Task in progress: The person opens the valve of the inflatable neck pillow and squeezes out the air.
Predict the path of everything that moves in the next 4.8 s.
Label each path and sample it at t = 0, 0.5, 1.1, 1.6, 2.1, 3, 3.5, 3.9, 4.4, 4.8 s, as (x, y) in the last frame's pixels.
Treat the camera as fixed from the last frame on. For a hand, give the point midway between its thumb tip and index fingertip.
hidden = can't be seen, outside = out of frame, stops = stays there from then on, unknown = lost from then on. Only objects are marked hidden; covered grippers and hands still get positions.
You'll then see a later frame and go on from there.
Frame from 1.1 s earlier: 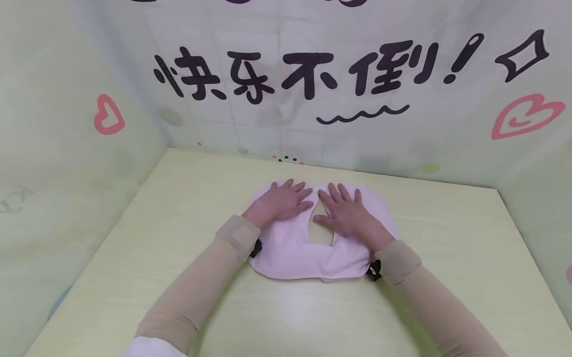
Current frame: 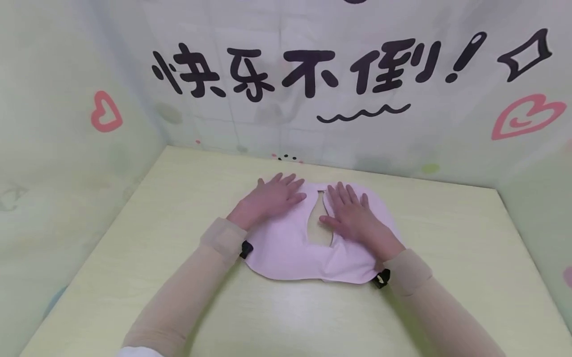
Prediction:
left hand: (296, 187) (294, 198) (299, 202) (301, 204) (303, 198) (301, 211) (301, 213) (301, 213) (299, 206) (296, 232)

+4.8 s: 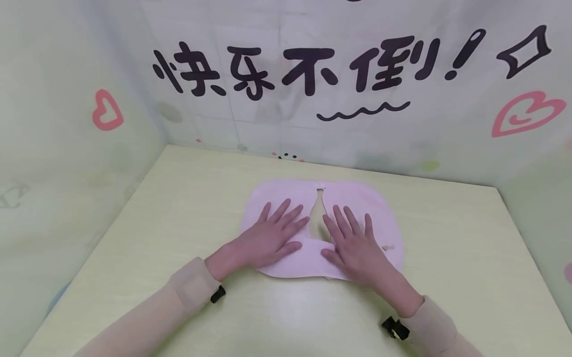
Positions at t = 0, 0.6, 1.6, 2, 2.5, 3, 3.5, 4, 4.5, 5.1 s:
right hand: (316, 233) (319, 236) (324, 237) (329, 229) (327, 243) (326, 245) (327, 240) (325, 203) unknown

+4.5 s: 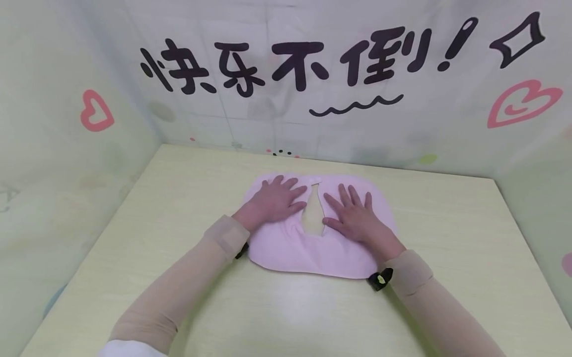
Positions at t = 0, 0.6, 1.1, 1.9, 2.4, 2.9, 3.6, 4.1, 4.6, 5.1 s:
left hand: (298, 195) (298, 197) (295, 191) (289, 245) unknown

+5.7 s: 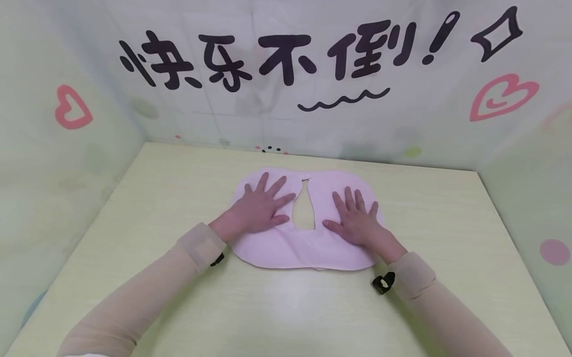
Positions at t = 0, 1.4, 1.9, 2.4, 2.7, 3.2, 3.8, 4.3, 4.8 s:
pink inflatable neck pillow: (306, 220) (306, 217) (307, 221) (306, 222) (307, 222) (307, 223) (307, 223) (307, 221) (317, 213)
left hand: (285, 205) (281, 241) (297, 272) (294, 279) (295, 280) (256, 195) (233, 184) (233, 183) (243, 176)

